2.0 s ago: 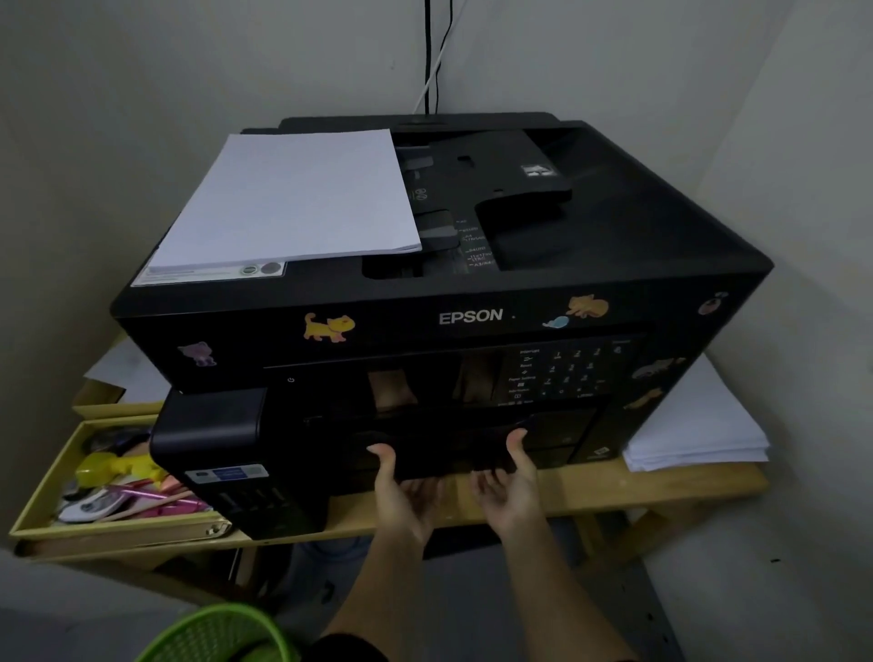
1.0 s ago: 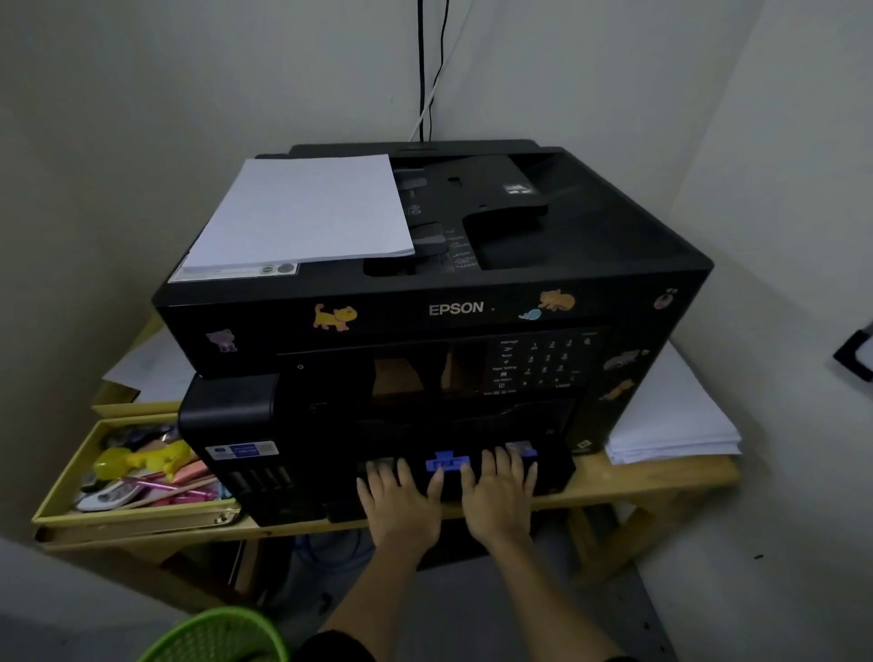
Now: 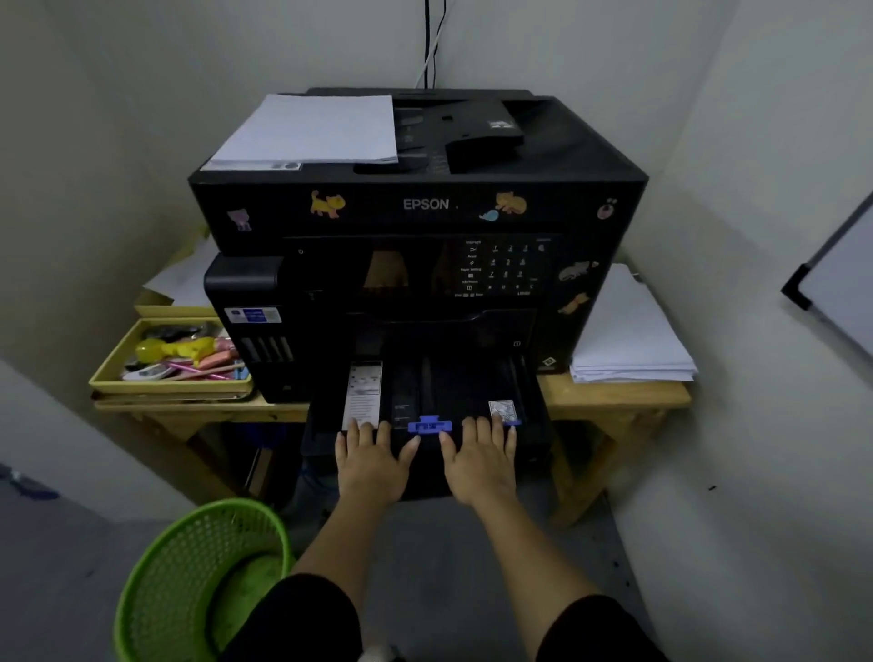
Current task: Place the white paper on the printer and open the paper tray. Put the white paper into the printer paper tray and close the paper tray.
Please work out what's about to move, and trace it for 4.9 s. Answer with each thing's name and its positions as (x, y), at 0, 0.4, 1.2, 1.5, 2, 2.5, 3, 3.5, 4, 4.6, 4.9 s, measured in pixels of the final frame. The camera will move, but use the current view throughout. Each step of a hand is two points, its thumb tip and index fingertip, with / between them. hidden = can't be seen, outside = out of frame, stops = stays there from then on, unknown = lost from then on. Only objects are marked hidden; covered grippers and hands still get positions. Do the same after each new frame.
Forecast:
black printer paper tray: (428, 416) (431, 428) (434, 451) (436, 445) (439, 491) stops
stack of white paper: (311, 130) (311, 130) (311, 130) (311, 130) (311, 130) (316, 125) (323, 138) (325, 111) (314, 30) outside outside
left hand: (414, 435)/(380, 415) (415, 482)/(379, 454) (418, 537)/(378, 506) (423, 497)/(382, 507) (404, 225)/(372, 230) (292, 117)/(268, 113) (292, 122)/(266, 126) (289, 119)/(260, 127) outside/(223, 12) (224, 24)/(212, 17) (225, 20)/(212, 17)
right hand: (446, 430)/(469, 414) (451, 473)/(474, 453) (453, 520)/(475, 505) (461, 488)/(481, 514) (426, 241)/(428, 233) (387, 102)/(381, 105) (375, 121)/(402, 129) (371, 74)/(375, 81) (382, 28)/(377, 30) (358, 41)/(372, 21) (358, 41)/(365, 28)

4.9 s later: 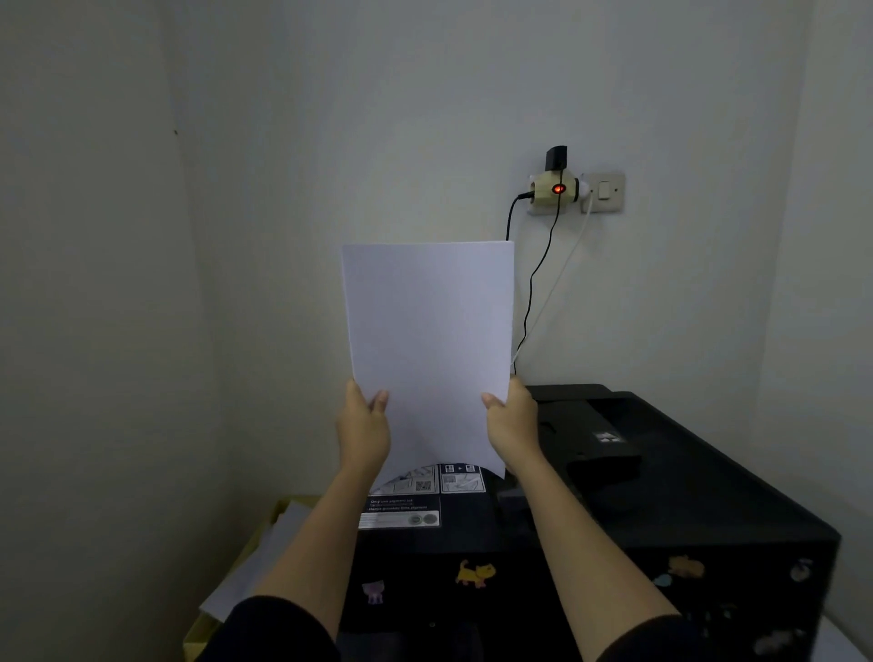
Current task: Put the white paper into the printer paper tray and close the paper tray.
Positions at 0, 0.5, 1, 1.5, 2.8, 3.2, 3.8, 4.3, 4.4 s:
stack of white paper: (431, 358) (496, 387) (641, 616) outside outside outside outside stops
left hand: (384, 391)/(369, 384) (415, 403)/(408, 389) (555, 638)/(525, 587) outside outside outside outside outside outside
right hand: (490, 396)/(492, 381) (583, 408)/(585, 407) outside outside outside outside outside outside outside

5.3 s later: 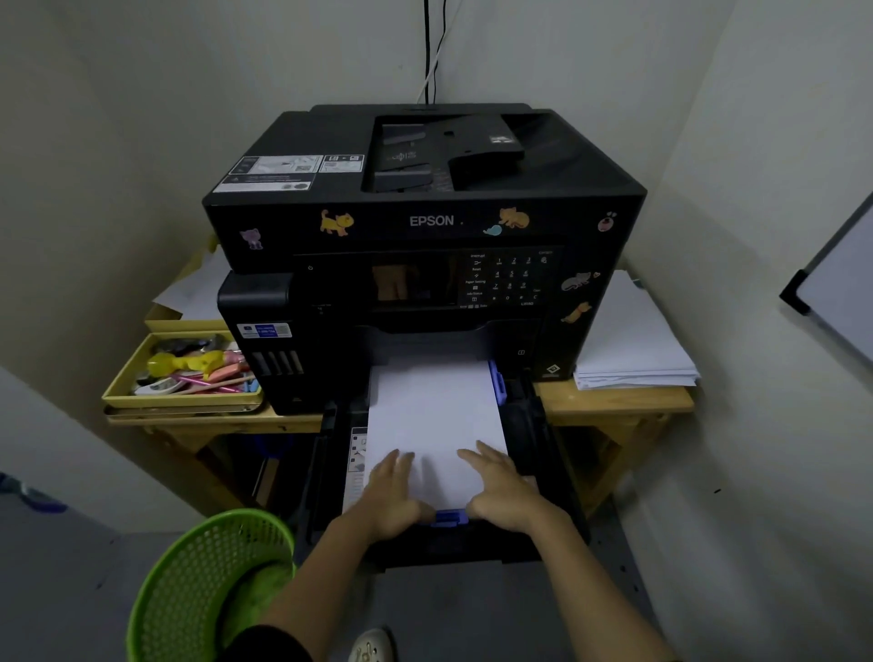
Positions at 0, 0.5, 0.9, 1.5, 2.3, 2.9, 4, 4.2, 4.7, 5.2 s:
black printer paper tray: (442, 470) (440, 469) (439, 470) (443, 445) (435, 412) (434, 407) (431, 364) (431, 365) (430, 369) (431, 373)
stack of white paper: (435, 431) (435, 431) (434, 431) (434, 408) (431, 385) (431, 385) hidden hidden hidden hidden
left hand: (435, 511)/(407, 445) (423, 564)/(427, 466) (416, 551)/(428, 471) (418, 498)/(430, 433) (410, 456)/(390, 395) (379, 366)/(376, 448) (365, 301)/(394, 332) (366, 306)/(393, 333) (350, 336)/(377, 353) (382, 371)/(384, 376)
right hand: (470, 509)/(463, 445) (479, 553)/(460, 464) (475, 547)/(463, 469) (473, 493)/(462, 432) (472, 455)/(479, 391) (502, 377)/(529, 448) (498, 315)/(505, 359) (498, 317)/(505, 358) (514, 339)/(507, 360) (492, 374)/(498, 375)

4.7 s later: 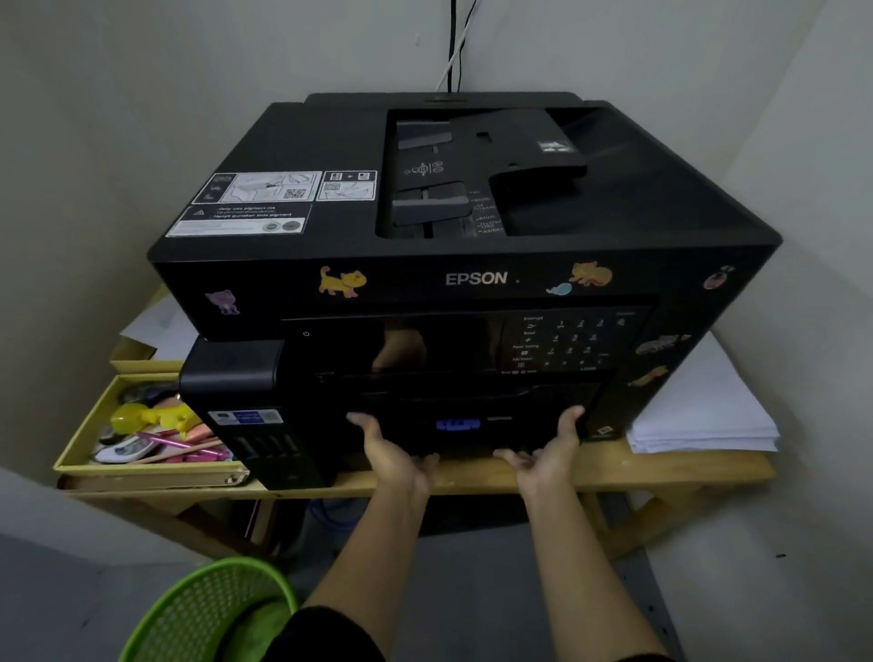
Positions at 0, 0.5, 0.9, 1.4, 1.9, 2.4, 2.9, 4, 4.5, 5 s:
black printer paper tray: (457, 437) (456, 434) (455, 434) (456, 434) (454, 433) (457, 436) (457, 435) (458, 439) (458, 425) (461, 418)
left hand: (358, 405)/(390, 414) (397, 438)/(399, 438) (381, 428)/(390, 418) (353, 389)/(384, 413) (385, 437)/(370, 448) (394, 430)/(360, 465) (395, 432)/(403, 443) (395, 445)/(375, 461) (397, 420)/(379, 435) (335, 406)/(363, 416)
right hand: (565, 404)/(549, 420) (531, 438)/(537, 436) (544, 419)/(547, 423) (554, 379)/(546, 410) (516, 428)/(547, 449) (509, 432)/(531, 445) (509, 434)/(548, 449) (512, 437)/(545, 441) (505, 422)/(538, 435) (585, 388)/(557, 403)

